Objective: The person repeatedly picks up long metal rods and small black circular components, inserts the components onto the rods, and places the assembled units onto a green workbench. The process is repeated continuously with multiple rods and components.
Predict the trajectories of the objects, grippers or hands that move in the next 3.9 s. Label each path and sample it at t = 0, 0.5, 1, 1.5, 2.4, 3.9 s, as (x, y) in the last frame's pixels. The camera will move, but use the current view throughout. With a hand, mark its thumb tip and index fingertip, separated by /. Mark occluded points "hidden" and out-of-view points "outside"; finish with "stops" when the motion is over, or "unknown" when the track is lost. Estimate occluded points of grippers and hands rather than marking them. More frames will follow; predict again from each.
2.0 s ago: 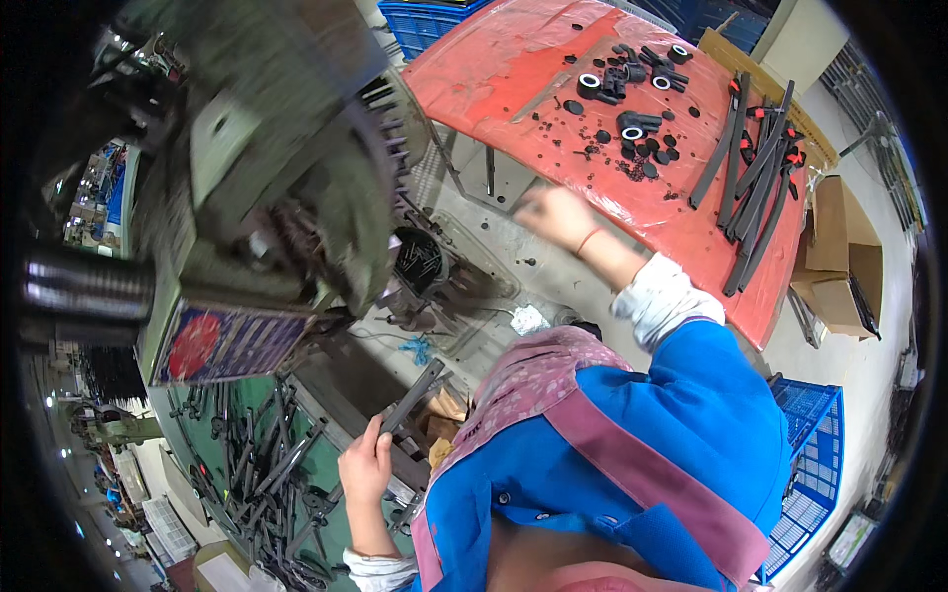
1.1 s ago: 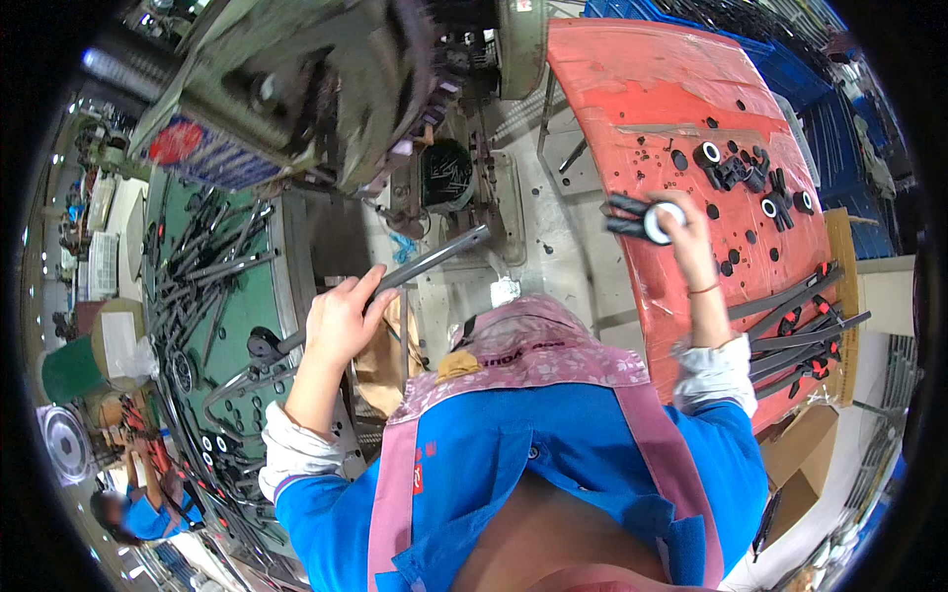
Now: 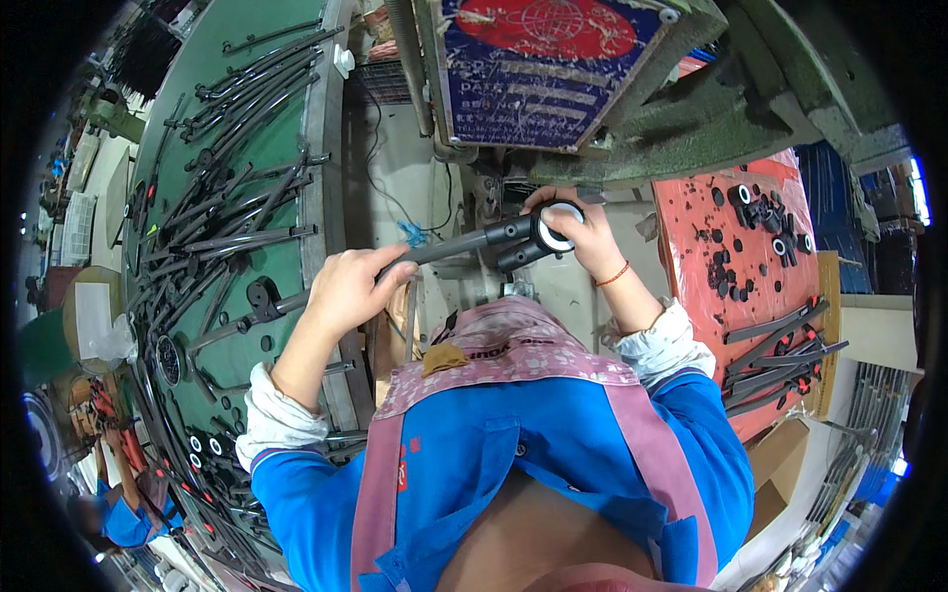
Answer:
bent metal rod with black bracket: (350, 278) (345, 257) (334, 249) (340, 239) (329, 335) (358, 343)
black hinge joint with white ring: (542, 231) (516, 201) (537, 198) (528, 195) (491, 307) (511, 269)
left hand: (408, 268)/(403, 249) (405, 231)/(400, 229) (397, 241)/(394, 214) (394, 237)/(393, 212) (402, 334)/(401, 309) (408, 332)/(405, 307)
right hand: (545, 212)/(531, 208) (543, 175)/(538, 150) (568, 187)/(560, 162) (560, 185)/(548, 166) (536, 124)/(535, 112) (538, 155)/(537, 147)

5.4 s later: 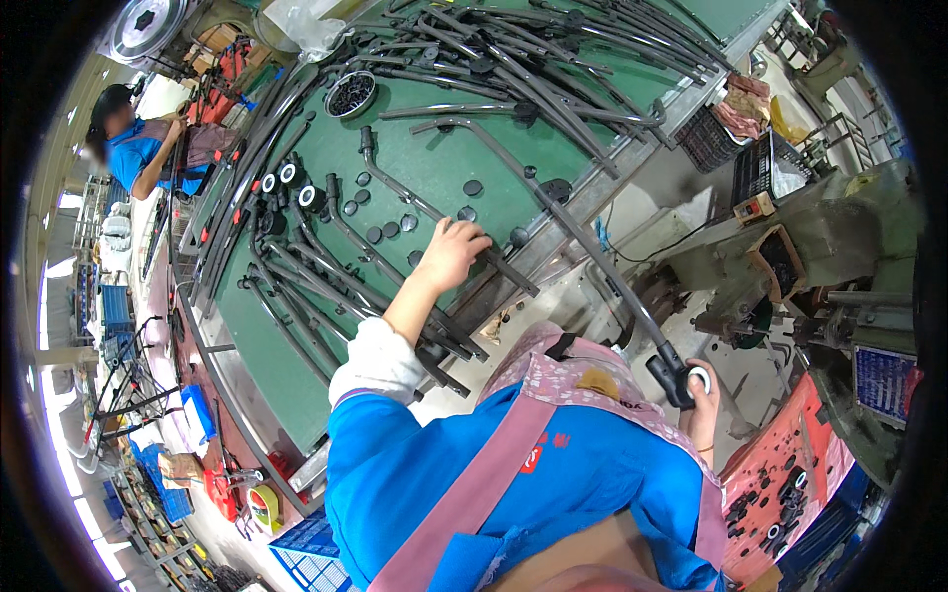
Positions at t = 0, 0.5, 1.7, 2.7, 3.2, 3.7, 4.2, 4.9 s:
bent metal rod with black bracket: (567, 223) (583, 220) (611, 243) (697, 200) (691, 199) (673, 202) (653, 179) (658, 196)
black hinge joint with white ring: (681, 379) (691, 366) (689, 368) (764, 343) (755, 335) (736, 333) (745, 334) (742, 326)
bent metal rod with black end fitting: (441, 221) (532, 223) (613, 289) (744, 269) (731, 252) (722, 247) (677, 215) (682, 234)
left hand: (470, 260)/(486, 246) (524, 236)/(560, 207) (591, 322)/(607, 299) (709, 283)/(718, 263) (699, 275)/(709, 258) (693, 279)/(696, 259) (640, 201)/(680, 179) (634, 208)/(674, 195)
right hand: (693, 378)/(691, 363) (702, 367)/(703, 353) (689, 369)/(693, 350) (785, 346)/(791, 335) (781, 336)/(804, 323) (760, 339)/(773, 327) (755, 354)/(767, 336) (761, 339)/(769, 323)

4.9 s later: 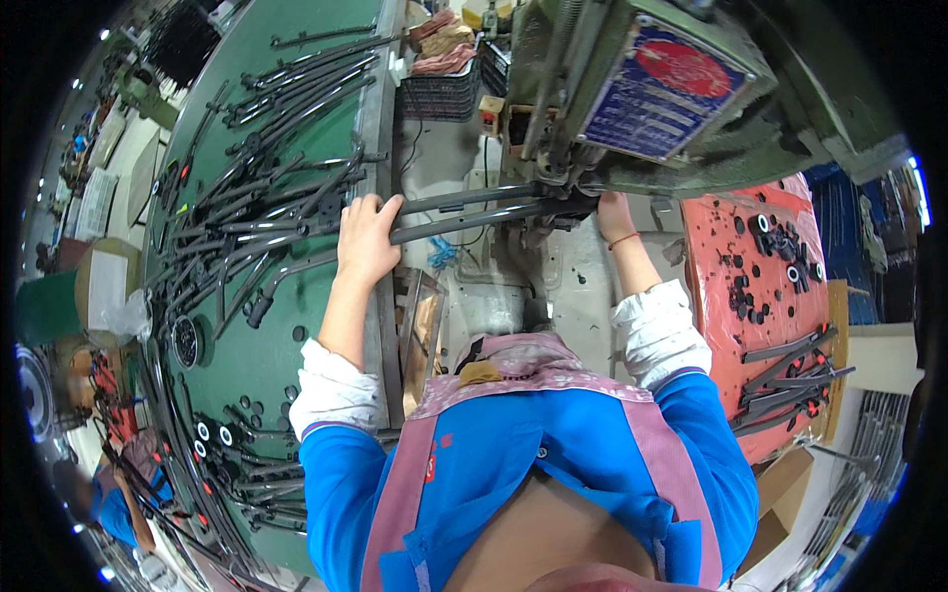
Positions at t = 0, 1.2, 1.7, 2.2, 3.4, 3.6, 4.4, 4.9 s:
bent metal rod with black bracket: (397, 207) (443, 319) (448, 315) (447, 317) (447, 300) (445, 303) (535, 309) (595, 327)
black hinge joint with white ring: (570, 201) (628, 303) (628, 292) (624, 301) (629, 296) (626, 303) (698, 301) (707, 337)
bent metal rod with black end fitting: (394, 238) (447, 350) (450, 347) (445, 347) (452, 331) (449, 334) (548, 337) (611, 349)
left hand: (385, 239)/(398, 198) (463, 344)/(478, 308) (468, 342)/(479, 303) (466, 348)/(476, 309) (459, 328)/(475, 292) (458, 331)/(474, 295) (457, 318)/(455, 280) (560, 343)/(553, 299)
right hand: (596, 191)/(588, 173) (528, 131)/(530, 125) (533, 136)/(535, 130) (529, 134)/(537, 133) (565, 195)/(555, 194) (560, 207)/(558, 201) (627, 325)/(628, 310) (765, 358)/(764, 351)

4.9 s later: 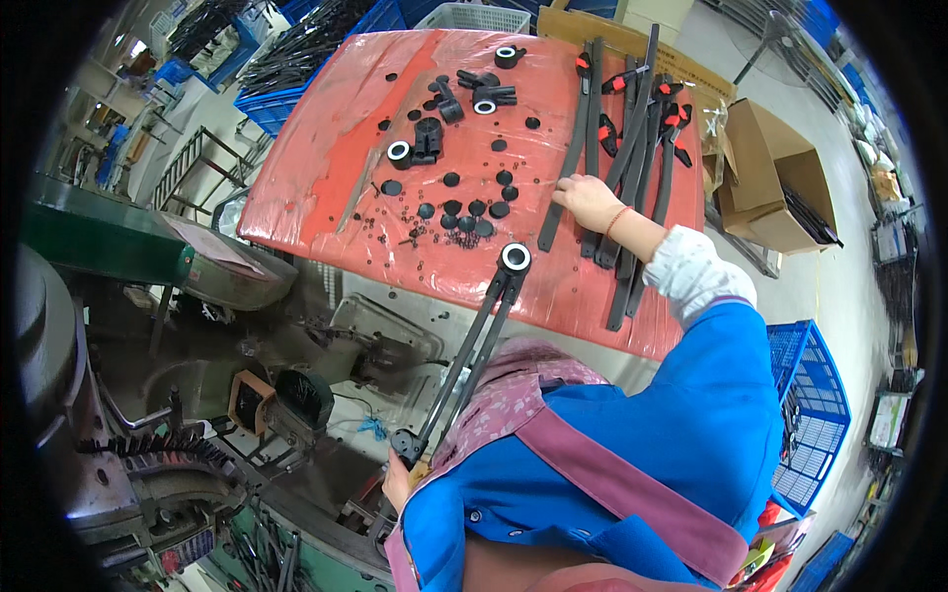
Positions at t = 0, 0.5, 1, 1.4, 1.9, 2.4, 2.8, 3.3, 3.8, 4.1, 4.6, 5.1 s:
bent metal rod with black bracket: (431, 414) (437, 420) (431, 430) (398, 472) (376, 503) (368, 496) (361, 480) (319, 475) (300, 458) (311, 452) (315, 446) (305, 459)
black hinge joint with white ring: (511, 268) (514, 271) (488, 253) (415, 310) (370, 410) (352, 391) (345, 368) hidden hidden hidden (343, 346) (354, 362)
bent metal rod with black end fitting: (462, 403) (464, 415) (452, 431) (418, 481) (396, 511) (384, 501) (371, 498) (354, 493) (340, 480) (349, 476) (355, 471) (332, 473)
flat curved gray bar: (572, 155) (510, 128) (421, 298) (371, 369) (349, 433) (330, 427) (333, 399) (294, 390) (290, 355) (301, 358) (317, 358) (320, 378)
left hand: (422, 463)/(387, 446) (420, 472)/(393, 452) (441, 476)/(391, 457) (419, 505)/(363, 493) (400, 535)/(348, 515) (392, 527)/(338, 509) (348, 495)/(334, 485) (290, 493)/(289, 484) (268, 479)/(276, 478) (276, 471)/(288, 473) (279, 464)/(283, 463) (316, 501)/(275, 477)
right hand: (565, 203)/(556, 199) (484, 171)/(469, 159) (410, 371)/(398, 370) (377, 414)/(360, 415) (364, 464)/(350, 461) (347, 460)/(335, 457) (352, 442)/(342, 439) (309, 425)/(296, 429) (296, 399)/(288, 396) (303, 400)/(296, 398) (350, 408)/(317, 400) (343, 405)/(302, 420)

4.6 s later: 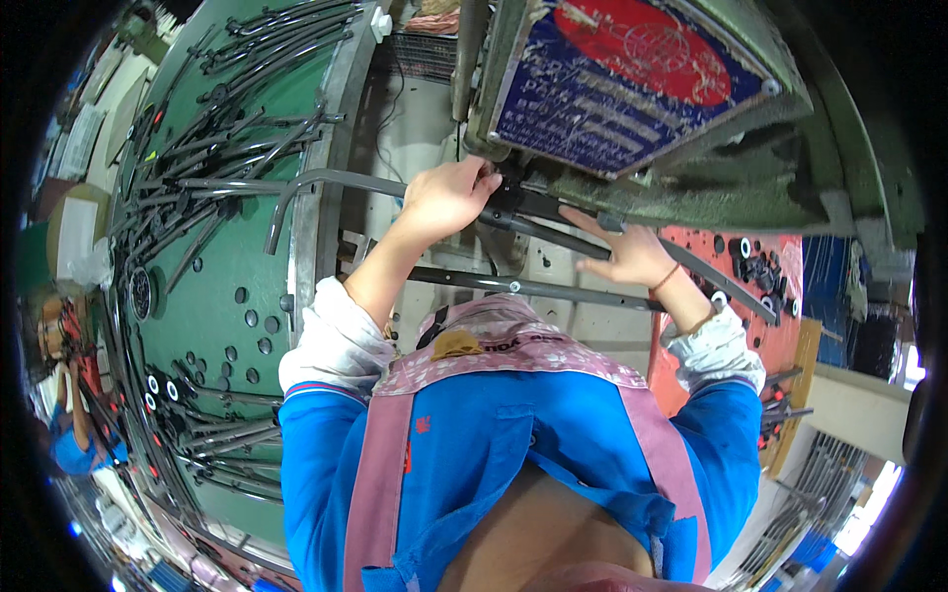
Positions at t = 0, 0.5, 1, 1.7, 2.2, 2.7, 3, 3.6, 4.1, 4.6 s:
bent metal rod with black bracket: (526, 226) (507, 221) (539, 238) (658, 360) (682, 351) (623, 338) (601, 333) (594, 327) (593, 328) (647, 290)
black hinge joint with white ring: (714, 302) (709, 340) (759, 381) (751, 381) (731, 358) (728, 361) (719, 359) (716, 357) (718, 360) (808, 319)
bent metal rod with black end fitting: (511, 286) (500, 257) (516, 258) (600, 371) (650, 366) (588, 357) (572, 353) (567, 348) (566, 349) (608, 310)
flat curved gray bar: (662, 244) (663, 275) (736, 331) (749, 361) (706, 334) (705, 336) (692, 332) (689, 330) (691, 333) (787, 294)
black round cap: hidden hidden hidden hidden hidden (617, 305) (561, 304) (563, 303) (560, 304) (593, 263)
left hand: (496, 181)/(480, 179) (429, 233)/(460, 171) (431, 229)/(456, 174) (517, 323)/(506, 297) (524, 334)/(503, 320) (540, 332)/(521, 315) (542, 330)/(521, 315) (542, 331)/(522, 312) (541, 331)/(520, 316) (566, 305)/(561, 264)
right hand: (588, 267)/(574, 218) (598, 263)/(563, 210) (590, 262)/(558, 206) (609, 338)/(603, 309) (715, 284)/(715, 288) (622, 310)/(625, 290) (572, 308)/(573, 292) (576, 302)/(580, 294) (578, 323)/(588, 288) (673, 307)/(670, 251)

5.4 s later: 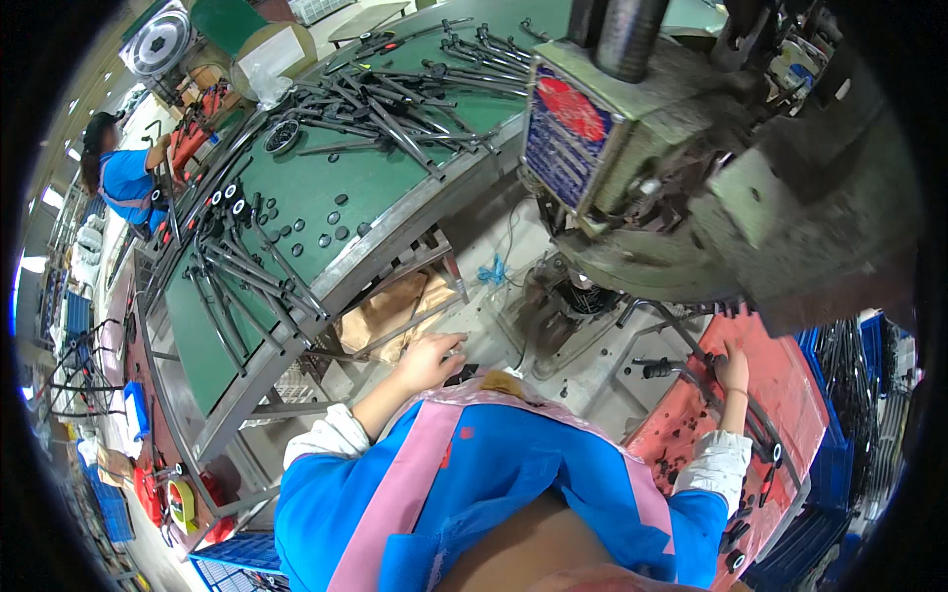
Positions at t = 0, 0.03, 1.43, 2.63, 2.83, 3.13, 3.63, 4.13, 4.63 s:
bent metal rod with black bracket: hidden hidden (406, 140) (296, 148) (314, 185) (334, 212) (369, 247) (393, 230) (394, 219)
black hinge joint with white ring: (721, 471) (721, 471) (721, 471) (721, 471) (721, 471) (721, 471) (724, 466) (595, 443) (535, 415)
left hand: (458, 360)/(460, 340) (457, 355)/(459, 336) (384, 149)/(387, 137) (309, 115)/(299, 101) (313, 159)/(305, 146) (334, 188)/(327, 171) (369, 217)/(359, 183) (379, 201)/(377, 183) (420, 271)/(438, 251)
right hand: (716, 365)/(722, 342) (710, 347)/(715, 326) (626, 244)/(630, 239) (539, 284)/(553, 280) (599, 347)/(608, 348) (692, 449)/(707, 440) (716, 465)/(731, 458) (613, 444)/(616, 433) (560, 420)/(555, 414)

